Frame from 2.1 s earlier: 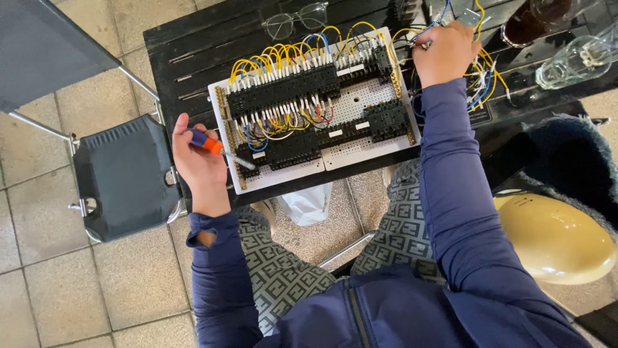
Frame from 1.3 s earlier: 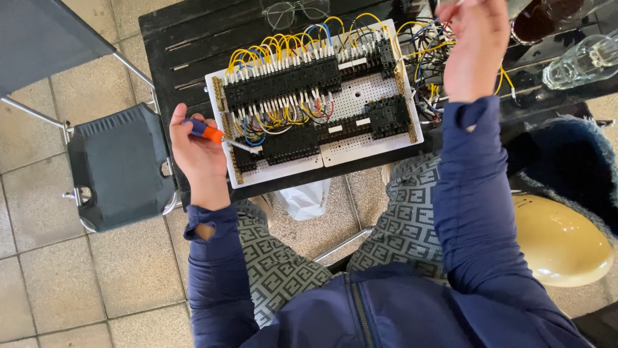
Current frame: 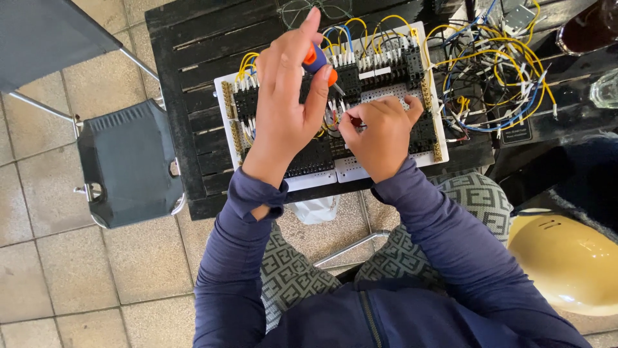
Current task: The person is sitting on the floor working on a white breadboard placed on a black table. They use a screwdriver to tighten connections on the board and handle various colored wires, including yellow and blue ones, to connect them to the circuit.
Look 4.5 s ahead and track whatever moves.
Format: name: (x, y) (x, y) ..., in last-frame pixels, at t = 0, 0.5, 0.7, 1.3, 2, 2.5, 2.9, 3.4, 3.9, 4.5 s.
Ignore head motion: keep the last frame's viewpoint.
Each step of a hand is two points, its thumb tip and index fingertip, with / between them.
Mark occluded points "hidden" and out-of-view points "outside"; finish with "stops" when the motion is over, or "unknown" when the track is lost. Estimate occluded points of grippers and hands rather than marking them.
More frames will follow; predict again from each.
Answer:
blue and orange screwdriver: (324, 71) (332, 70) (339, 77) (331, 73) (348, 71) (335, 79) (335, 78) (335, 84) (335, 77) (341, 85)
left hand: (324, 68)/(314, 20) (332, 66)/(334, 24) (340, 79)/(360, 44) (328, 67)/(337, 23) (357, 73)/(363, 31) (362, 72)/(349, 24) (349, 71)/(343, 18) (346, 64)/(358, 28) (359, 64)/(349, 37) (354, 75)/(367, 34)

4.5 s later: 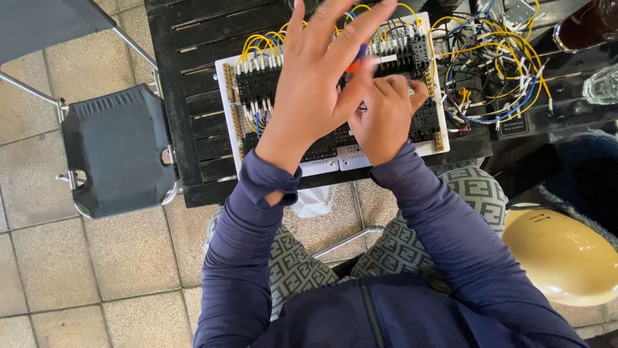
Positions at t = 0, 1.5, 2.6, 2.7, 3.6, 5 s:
blue and orange screwdriver: (355, 64) (362, 51) (372, 56) (371, 60) (381, 49) (373, 62)
short red jumper wire: (361, 108) (363, 107) (376, 107) (375, 107) (377, 105) hidden
left hand: (367, 54)/(386, 9) (372, 50)/(388, 6) (372, 62)/(390, 13) (388, 54)/(392, 19) (374, 55)/(392, 14) (395, 58)/(386, 43)
right hand: (362, 94)/(361, 105) (379, 94)/(376, 91) (359, 97)/(370, 114) (361, 96)/(370, 116) (369, 94)/(371, 110) (365, 98)/(375, 113)

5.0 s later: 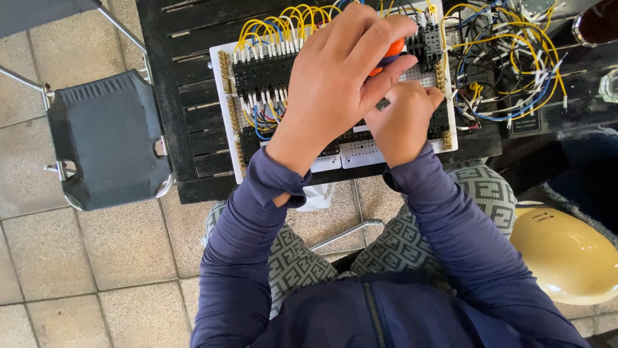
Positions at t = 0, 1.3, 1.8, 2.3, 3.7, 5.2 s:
blue and orange screwdriver: (386, 58) (383, 59) (382, 66) (397, 54) (380, 71) (285, 185)
left hand: (411, 54)/(402, 36) (410, 51)/(399, 36) (400, 55)/(418, 26) (390, 60)/(431, 8) (406, 67)/(412, 13) (227, 213)/(153, 209)
right hand: (370, 92)/(380, 108) (372, 91)/(379, 104) (380, 88)/(381, 77) (380, 86)/(380, 77) (498, 29)/(497, 46) (544, 36)/(534, 50)

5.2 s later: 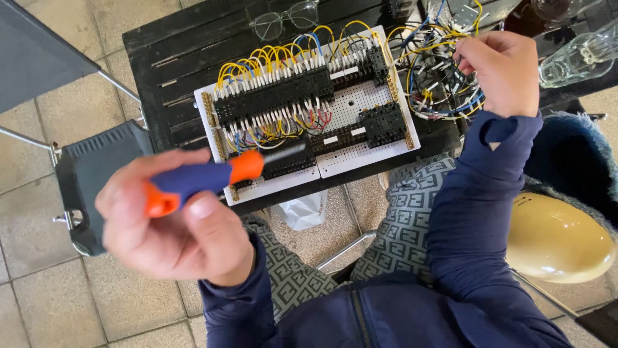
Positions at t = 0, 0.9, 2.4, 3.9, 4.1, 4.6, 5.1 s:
blue and orange screwdriver: (232, 170) (234, 153) (302, 71) (317, 68) (328, 69) (308, 58) (314, 66)
short black jumper wire: hidden (422, 78) (341, 122) stops
left hand: (193, 196)/(135, 186) (223, 159)/(189, 136) (295, 69)/(293, 40) (312, 66)/(327, 31) (327, 70)/(339, 47) (329, 63)/(334, 44) (316, 72)/(317, 18)
right hand: (462, 45)/(457, 57) (416, 73)/(431, 89) (338, 110)/(340, 122) (331, 110)/(333, 120) stops

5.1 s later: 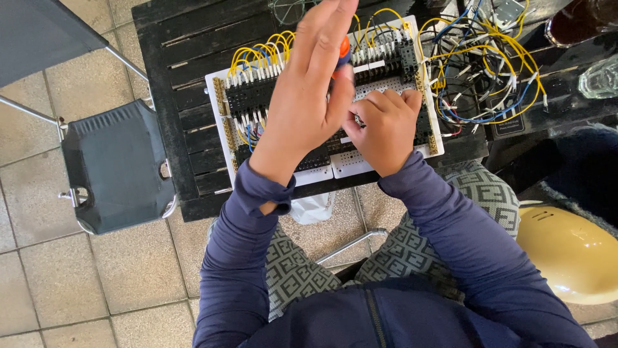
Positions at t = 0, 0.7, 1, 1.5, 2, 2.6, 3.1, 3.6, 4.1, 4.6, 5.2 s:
blue and orange screwdriver: (342, 58) (338, 70) (339, 63) (339, 67) (342, 66) (334, 55) (332, 55) (350, 67) (351, 63) (355, 80) (360, 74)
short black jumper wire: (357, 120) (355, 119) (354, 119) (352, 119) (352, 119) (350, 116) (359, 116) (361, 119) (361, 112) (371, 110) (367, 108)
left hand: (342, 64)/(351, 3) (364, 67)/(349, 9) (382, 73)/(372, 27) (360, 57)/(352, 33) (357, 63)/(363, 20) (327, 53)/(338, 9) (333, 51)/(342, 16) (352, 63)/(360, 34) (354, 67)/(371, 38) (381, 79)/(377, 30) (356, 66)/(368, 32)
right hand: (351, 103)/(356, 119) (356, 108)/(357, 118) (356, 109)/(360, 118) (348, 104)/(360, 122) (358, 104)/(354, 113) (352, 101)/(352, 118) (368, 97)/(391, 76) (365, 105)/(364, 97) (362, 105)/(366, 96) (360, 98)/(375, 103) (351, 90)/(372, 98)

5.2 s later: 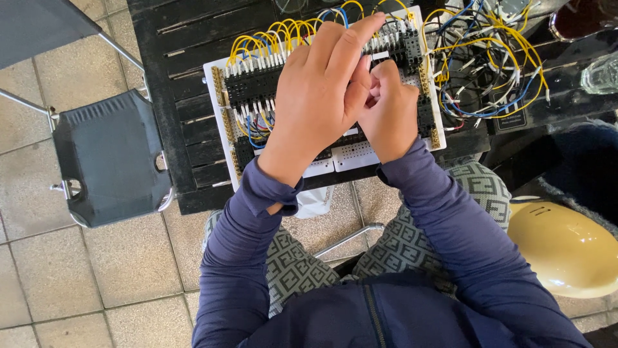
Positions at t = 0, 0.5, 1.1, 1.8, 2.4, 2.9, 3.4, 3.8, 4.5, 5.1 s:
blue and orange screwdriver: (367, 64) (360, 62) (370, 64) (365, 66) (367, 63) (364, 55) (361, 55) (355, 61) (299, 154) (295, 162)
short black jumper wire: (372, 100) (371, 100) hidden hidden (370, 100) (369, 100) (360, 111) stops
left hand: (363, 56)/(376, 19) (360, 55)/(374, 19) (385, 69)/(390, 18) (393, 72)/(383, 26) (378, 58)/(387, 18) (347, 62)/(378, 10) (362, 59)/(381, 21) (336, 60)/(318, 5) (295, 127)/(310, 98) (294, 133)/(308, 114)
right hand: (354, 82)/(376, 90) (355, 94)/(373, 110) (362, 91)/(379, 96) (376, 91)/(382, 94) (359, 91)/(367, 105) (360, 90)/(369, 110) (413, 57)/(402, 59) (471, 62)/(475, 51) (465, 62)/(457, 65) (457, 53)/(459, 53)

